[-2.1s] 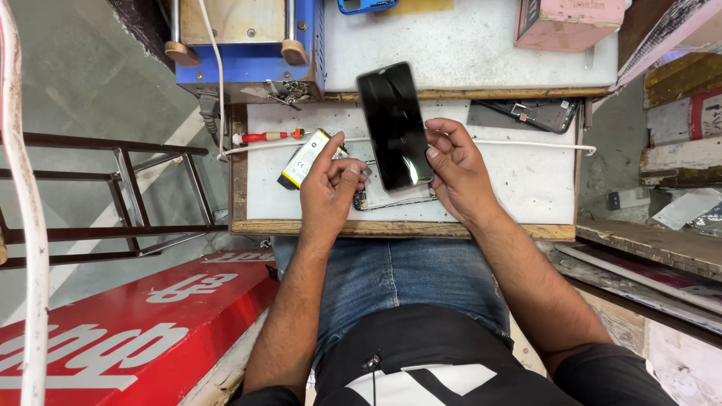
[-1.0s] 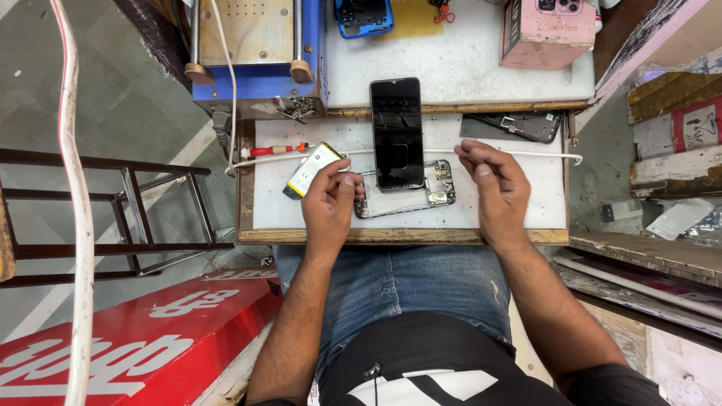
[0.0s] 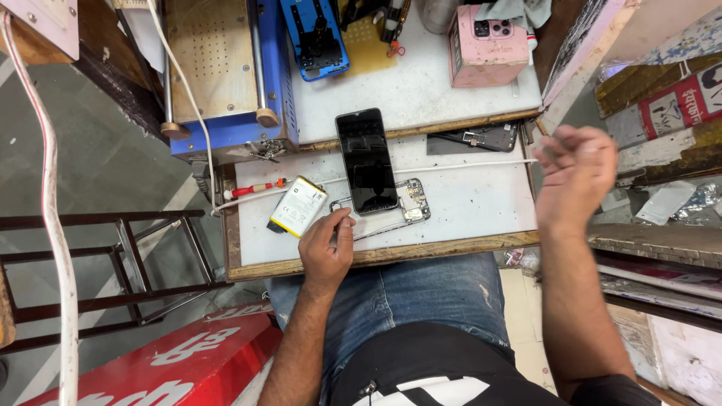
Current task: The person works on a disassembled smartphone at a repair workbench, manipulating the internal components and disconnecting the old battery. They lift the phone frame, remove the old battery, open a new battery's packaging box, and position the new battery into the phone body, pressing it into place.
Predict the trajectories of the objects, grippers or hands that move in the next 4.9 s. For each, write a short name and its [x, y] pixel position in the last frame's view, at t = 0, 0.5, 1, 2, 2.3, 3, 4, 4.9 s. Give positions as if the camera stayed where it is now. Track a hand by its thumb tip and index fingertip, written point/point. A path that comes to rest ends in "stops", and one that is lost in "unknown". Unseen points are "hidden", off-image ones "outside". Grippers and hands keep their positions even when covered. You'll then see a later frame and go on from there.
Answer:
red and white battery box: hidden [659, 122] [362, 263] [321, 249] [310, 252] [355, 268] [278, 240] [379, 68]
glossy black plastic pouch: hidden hidden hidden [397, 254] hidden hidden [408, 241] [500, 147]
left hand: [345, 220]/[346, 209] [343, 220]/[345, 210] [390, 281]/[312, 225] [308, 253]/[268, 218] [293, 255]/[253, 222] [384, 289]/[339, 252] [264, 248]/[194, 211] [443, 202]/[430, 168]
right hand: [593, 139]/[584, 134] [708, 139]/[672, 108] [403, 282]/[385, 251] [376, 261]/[387, 246] [370, 266]/[387, 265] [382, 229]/[355, 233] [433, 246]/[413, 212] [511, 180]/[524, 157]

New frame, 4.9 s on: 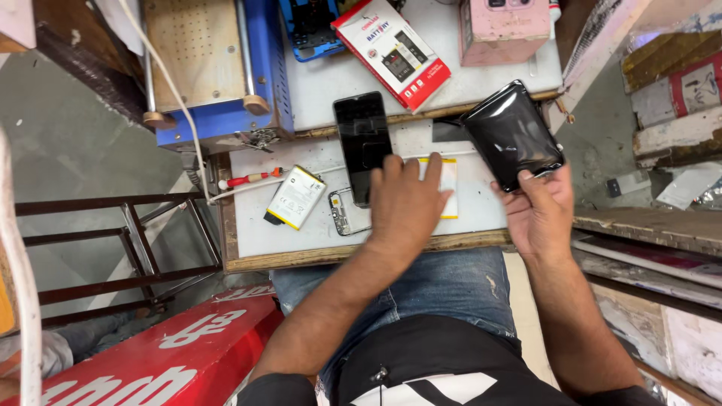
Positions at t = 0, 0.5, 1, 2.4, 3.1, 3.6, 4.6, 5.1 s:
black phone screen panel: [364, 147] [364, 147] [364, 147] [364, 147] [364, 147] [364, 147] [379, 148] [389, 138]
glossy black plastic pouch: [512, 135] [422, 37] [397, 69] [417, 83] stops
white and orange new battery: [440, 187] [447, 181] [345, 239] [350, 223] [362, 235] [364, 237] [357, 212] [369, 209]
left hand: [447, 195]/[435, 158] [450, 200]/[442, 159] [340, 242]/[332, 219] [361, 244]/[352, 219] [373, 260]/[368, 239] [378, 259]/[368, 238] [368, 233]/[365, 211] [383, 229]/[377, 207]
right hand: [523, 172]/[539, 146] [459, 86]/[435, 63] [416, 120]/[421, 89] [417, 217]/[412, 208] [389, 239]/[390, 231] [394, 237]/[394, 231] [412, 168]/[421, 148] [432, 196]/[429, 190]

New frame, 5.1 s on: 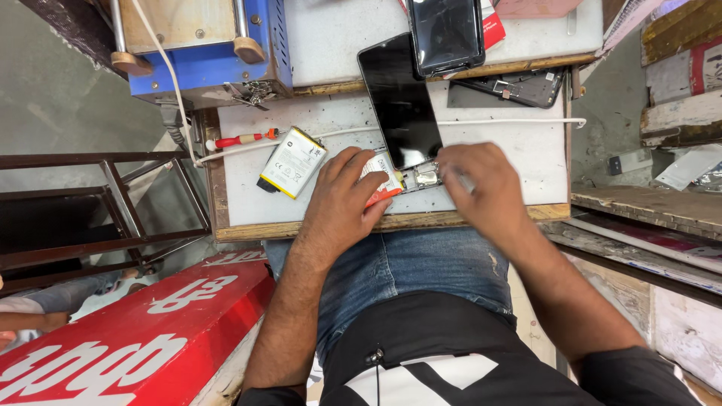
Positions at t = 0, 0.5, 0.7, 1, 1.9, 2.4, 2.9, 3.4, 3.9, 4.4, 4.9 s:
black phone screen panel: [400, 100] [400, 100] [403, 95] [400, 86] stops
left hand: [389, 202]/[383, 178] [388, 202]/[383, 179] [391, 202]/[387, 180] [389, 206]/[385, 184] [394, 203]/[389, 181] [386, 205]/[383, 181] [392, 203]/[389, 181] [397, 201]/[393, 179] [397, 201]/[397, 174] [398, 200]/[408, 172] [398, 197]/[407, 160]
right hand: [445, 169]/[442, 162] [438, 189]/[427, 168] [438, 187]/[429, 161] [439, 186]/[435, 149] [428, 182]/[415, 158] [400, 171]/[409, 161] [412, 168]/[413, 165] [429, 179]/[427, 164] [435, 185]/[425, 171] [433, 190]/[421, 173] [432, 190]/[420, 168]

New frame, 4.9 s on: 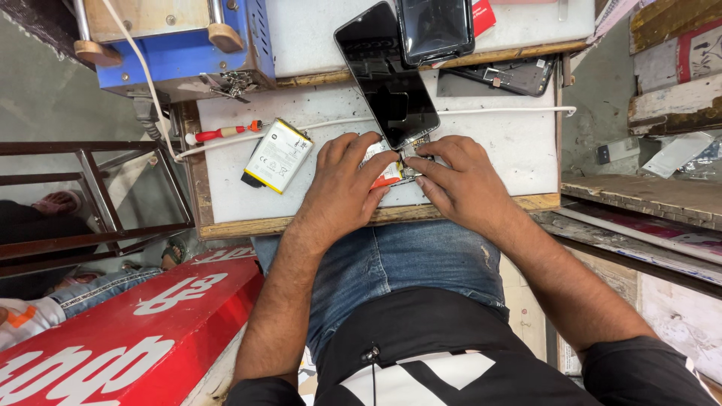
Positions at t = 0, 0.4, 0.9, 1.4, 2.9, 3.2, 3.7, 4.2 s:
left hand: [388, 191]/[396, 153] [400, 189]/[396, 158] [399, 174]/[394, 169] [403, 172]/[397, 169] [401, 171]/[396, 167] [401, 167]/[392, 164] [371, 199]/[365, 159] [370, 171]/[358, 146]

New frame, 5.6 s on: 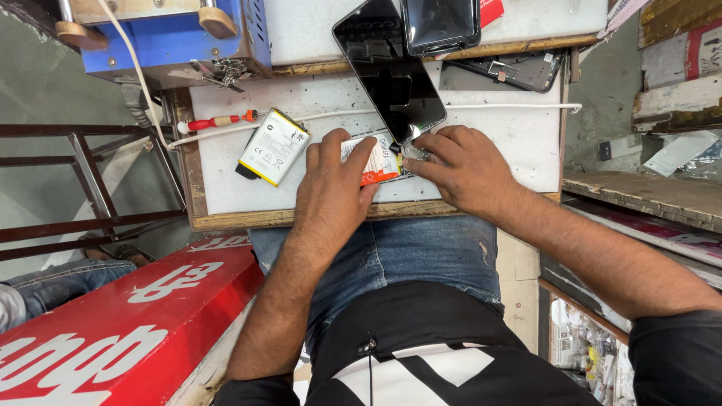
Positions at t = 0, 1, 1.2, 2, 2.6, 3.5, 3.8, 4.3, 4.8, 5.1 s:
left hand: [376, 191]/[369, 140] [375, 191]/[376, 157] [375, 189]/[379, 158] [379, 186]/[395, 166] stops

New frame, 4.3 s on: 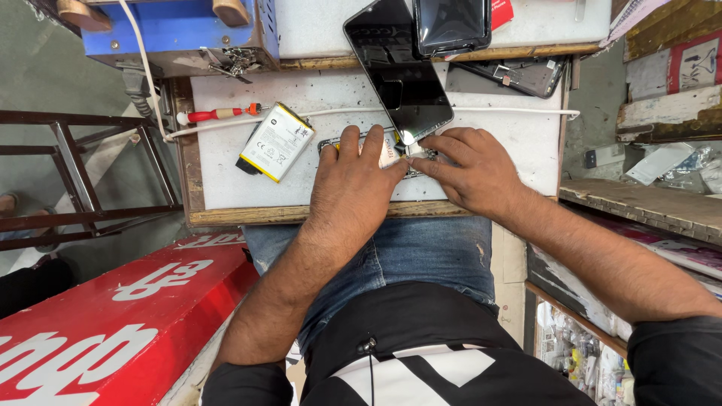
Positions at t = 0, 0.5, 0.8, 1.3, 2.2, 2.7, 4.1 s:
left hand: [385, 178]/[401, 161] [382, 178]/[402, 163] [381, 178]/[399, 163] [386, 179]/[400, 163] [380, 181]/[390, 157] [318, 172]/[321, 154] [342, 199]/[340, 185]

